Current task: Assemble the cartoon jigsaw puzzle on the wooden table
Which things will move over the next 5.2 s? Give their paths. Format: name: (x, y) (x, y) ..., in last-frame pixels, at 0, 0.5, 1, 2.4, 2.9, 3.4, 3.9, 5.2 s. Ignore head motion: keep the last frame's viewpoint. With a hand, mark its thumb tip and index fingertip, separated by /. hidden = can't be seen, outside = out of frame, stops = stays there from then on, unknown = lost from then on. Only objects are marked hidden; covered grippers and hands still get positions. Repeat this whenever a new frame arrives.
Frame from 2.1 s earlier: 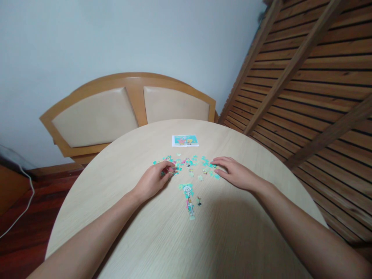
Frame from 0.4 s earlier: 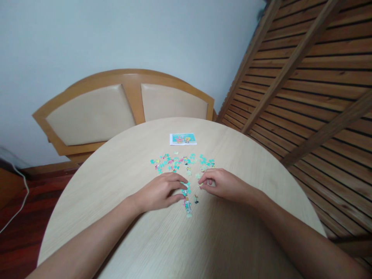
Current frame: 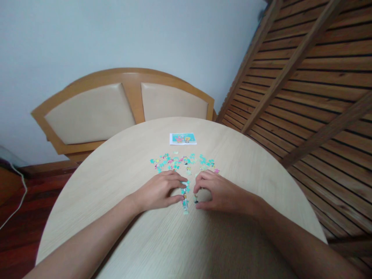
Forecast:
yellow and brown puzzle piece: (200, 185) (201, 186) (199, 191) (199, 194) stops
left hand: (185, 199)/(189, 191) (187, 203)/(193, 196) (191, 220)/(202, 209) (192, 221)/(201, 207) stops
right hand: (197, 209)/(195, 196) (201, 189)/(199, 184) (199, 185)/(202, 190) (205, 176)/(206, 177) (199, 192)/(199, 193) (198, 193)/(199, 194) (200, 190)/(196, 192) (201, 190)/(198, 193)

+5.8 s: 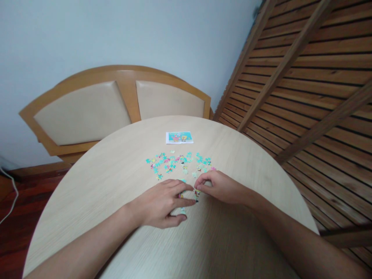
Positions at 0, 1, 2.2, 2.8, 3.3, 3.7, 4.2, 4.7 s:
yellow cartoon face puzzle piece: (199, 169) (199, 169) (199, 169) (199, 169) (199, 174) (199, 178) (199, 182) (196, 189)
left hand: (187, 220)/(198, 205) (189, 223)/(199, 206) (189, 223)/(198, 207) (193, 227)/(202, 211) (194, 217)/(201, 212) (195, 219)/(202, 206) (194, 224)/(202, 208) (194, 224)/(201, 208)
right hand: (196, 186)/(194, 192) (194, 187)/(193, 188) (194, 187)/(193, 189) (195, 188)/(193, 190) (199, 175)/(197, 175) (201, 172)/(199, 168) (199, 179)/(197, 178) (196, 185)/(192, 186)

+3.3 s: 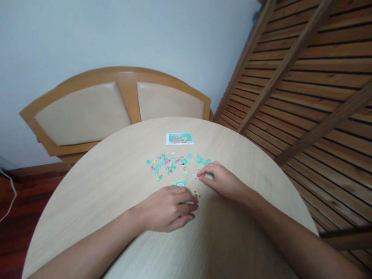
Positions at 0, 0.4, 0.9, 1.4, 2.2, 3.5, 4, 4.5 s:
puzzle piece with yellow leg and black shoe: (197, 205) (196, 206) (196, 206) (196, 206) (196, 206) (196, 206) (196, 208) (192, 211)
yellow cartoon face puzzle piece: (199, 175) (199, 179) (199, 184) (196, 191) (196, 191) (194, 189) stops
puzzle piece with black shoe: (183, 163) (183, 163) (183, 163) (183, 163) (183, 163) hidden hidden (205, 179)
left hand: (195, 219)/(201, 214) (195, 220)/(202, 207) (194, 225)/(202, 209) (194, 225)/(201, 209) (187, 212)/(196, 205) (163, 171)/(164, 173) (193, 223)/(199, 221) (190, 212)/(201, 201)
right hand: (199, 176)/(197, 177) (201, 173)/(199, 169) (199, 180)/(198, 179) (197, 187)/(192, 188) (196, 198)/(195, 189) (191, 176)/(183, 167) (200, 180)/(198, 181) (205, 184)/(204, 180)

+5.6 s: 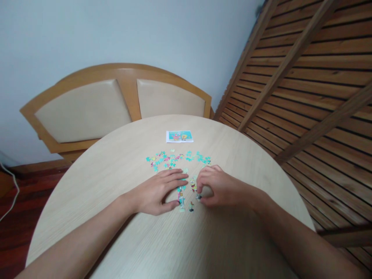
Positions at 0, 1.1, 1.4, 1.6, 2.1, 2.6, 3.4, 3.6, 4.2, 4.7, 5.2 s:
puzzle piece with yellow leg and black shoe: (191, 207) (191, 195) (192, 195) (191, 195) (190, 199) (191, 202) (188, 206) stops
yellow and brown puzzle piece: (194, 188) (194, 188) (194, 188) hidden hidden hidden hidden hidden (194, 189) (191, 197) (190, 197)
yellow cartoon face puzzle piece: (193, 184) (193, 184) (193, 184) hidden hidden hidden hidden hidden (193, 184) (189, 191) (189, 192)
puzzle piece with black shoe: (199, 196) hidden hidden hidden hidden hidden hidden hidden (204, 203) hidden hidden
left hand: (177, 205)/(190, 184) (182, 202)/(190, 187) (183, 202)/(189, 188) (182, 202)/(189, 187) (183, 202)/(189, 188) (183, 202)/(189, 188) (183, 202)/(190, 188) (182, 203)/(189, 188) (186, 209)/(189, 187) stops
right hand: (202, 202)/(199, 196) (191, 213)/(188, 191) (200, 206)/(197, 192) (192, 203)/(194, 195) (190, 212)/(192, 198) (191, 211)/(193, 202) (187, 217)/(189, 204) (189, 219)/(186, 209) (196, 194)/(194, 184) (193, 203)/(195, 198) (195, 196)/(197, 199)

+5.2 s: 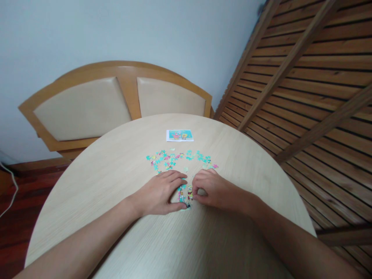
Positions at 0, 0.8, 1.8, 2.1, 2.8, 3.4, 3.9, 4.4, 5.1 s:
yellow and brown puzzle piece: (190, 196) (189, 197) (189, 197) (189, 197) (191, 197) (192, 195) (193, 191) (192, 187) (192, 187)
puzzle piece with black shoe: hidden hidden hidden hidden (203, 202) (201, 198) (198, 198) (196, 204) (193, 204)
left hand: (187, 208)/(190, 186) (187, 208)/(189, 187) (187, 208)/(190, 186) (187, 208)/(190, 190) (187, 208)/(195, 193) (188, 212)/(196, 197) (188, 212)/(195, 194) (188, 207)/(193, 190) (189, 209)/(194, 191)
right hand: (195, 195)/(197, 198) (193, 198)/(195, 201) (194, 197)/(196, 200) (194, 198)/(195, 199) (200, 196)/(200, 196) (205, 201)/(202, 197) (203, 201)/(199, 194) (200, 207)/(197, 201) (197, 205)/(196, 202)

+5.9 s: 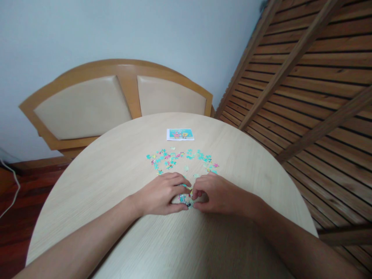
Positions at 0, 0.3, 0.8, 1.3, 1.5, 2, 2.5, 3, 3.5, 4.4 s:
turquoise puzzle piece: hidden hidden hidden hidden hidden hidden hidden (173, 167) (184, 176) (188, 179)
left hand: (190, 209)/(193, 197) (189, 209)/(193, 197) (190, 209)/(194, 197) (188, 215)/(193, 209) (188, 216)/(193, 209) (171, 170)/(171, 169) (170, 168)/(169, 167) (173, 169)/(174, 167) (185, 174)/(184, 180) (189, 183)/(187, 189)
right hand: (197, 203)/(196, 202) (196, 206)/(196, 202) (199, 194)/(194, 192) (196, 195)/(188, 192) (197, 193)/(188, 189) (199, 188)/(191, 185) (198, 188)/(192, 187) (196, 186)/(191, 184) (187, 180)/(183, 172) (189, 178)/(185, 176)

